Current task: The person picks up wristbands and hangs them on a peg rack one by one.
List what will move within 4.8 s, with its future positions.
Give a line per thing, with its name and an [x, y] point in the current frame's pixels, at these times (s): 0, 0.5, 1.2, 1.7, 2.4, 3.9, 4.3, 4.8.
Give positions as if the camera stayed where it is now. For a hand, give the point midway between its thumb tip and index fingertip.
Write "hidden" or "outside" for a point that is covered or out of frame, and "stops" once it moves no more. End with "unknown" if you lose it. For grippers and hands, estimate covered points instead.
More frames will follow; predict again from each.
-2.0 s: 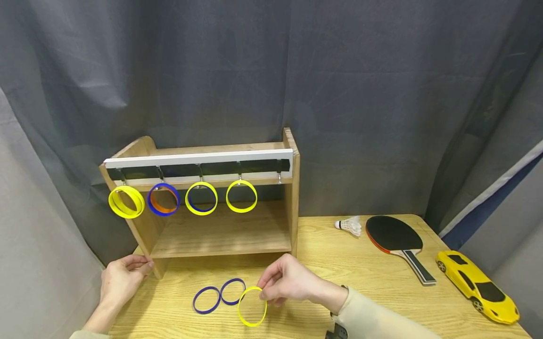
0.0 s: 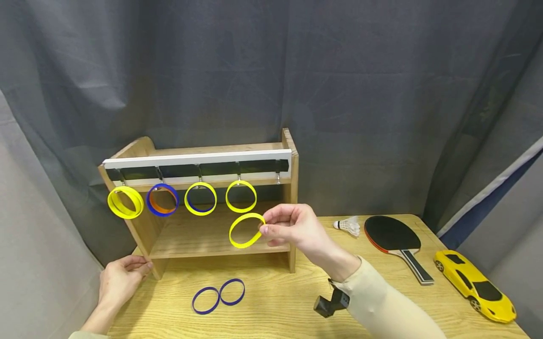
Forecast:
yellow wristband: [248, 231] [245, 205] [243, 193] stops
right hand: [270, 227] [269, 207] [265, 198] [261, 203] [261, 217] [247, 303] stops

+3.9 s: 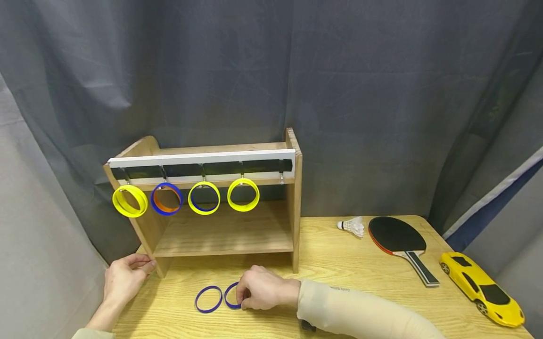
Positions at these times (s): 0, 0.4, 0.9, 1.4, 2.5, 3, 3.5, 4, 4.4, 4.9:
blue wristband: [237, 295] [235, 297] [235, 299] [239, 295] [254, 275] [269, 249] [281, 212] [285, 191] stops
right hand: [250, 303] [249, 301] [250, 300] [252, 292] [266, 267] [282, 241] [299, 207] [303, 188] [304, 192] [301, 195]

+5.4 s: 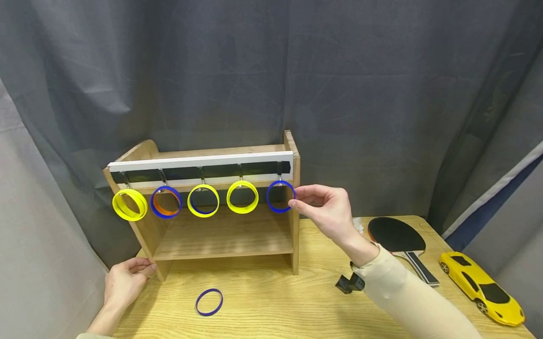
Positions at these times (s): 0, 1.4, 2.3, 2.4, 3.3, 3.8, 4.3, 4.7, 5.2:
blue wristband: [209, 302] [209, 303] [209, 309] [210, 310] [217, 305] [222, 299] [240, 285] [259, 273] [277, 247]
right hand: [299, 198] [224, 292] [225, 295] [224, 294] [231, 288] [237, 282] [255, 270] [274, 259] [296, 235]

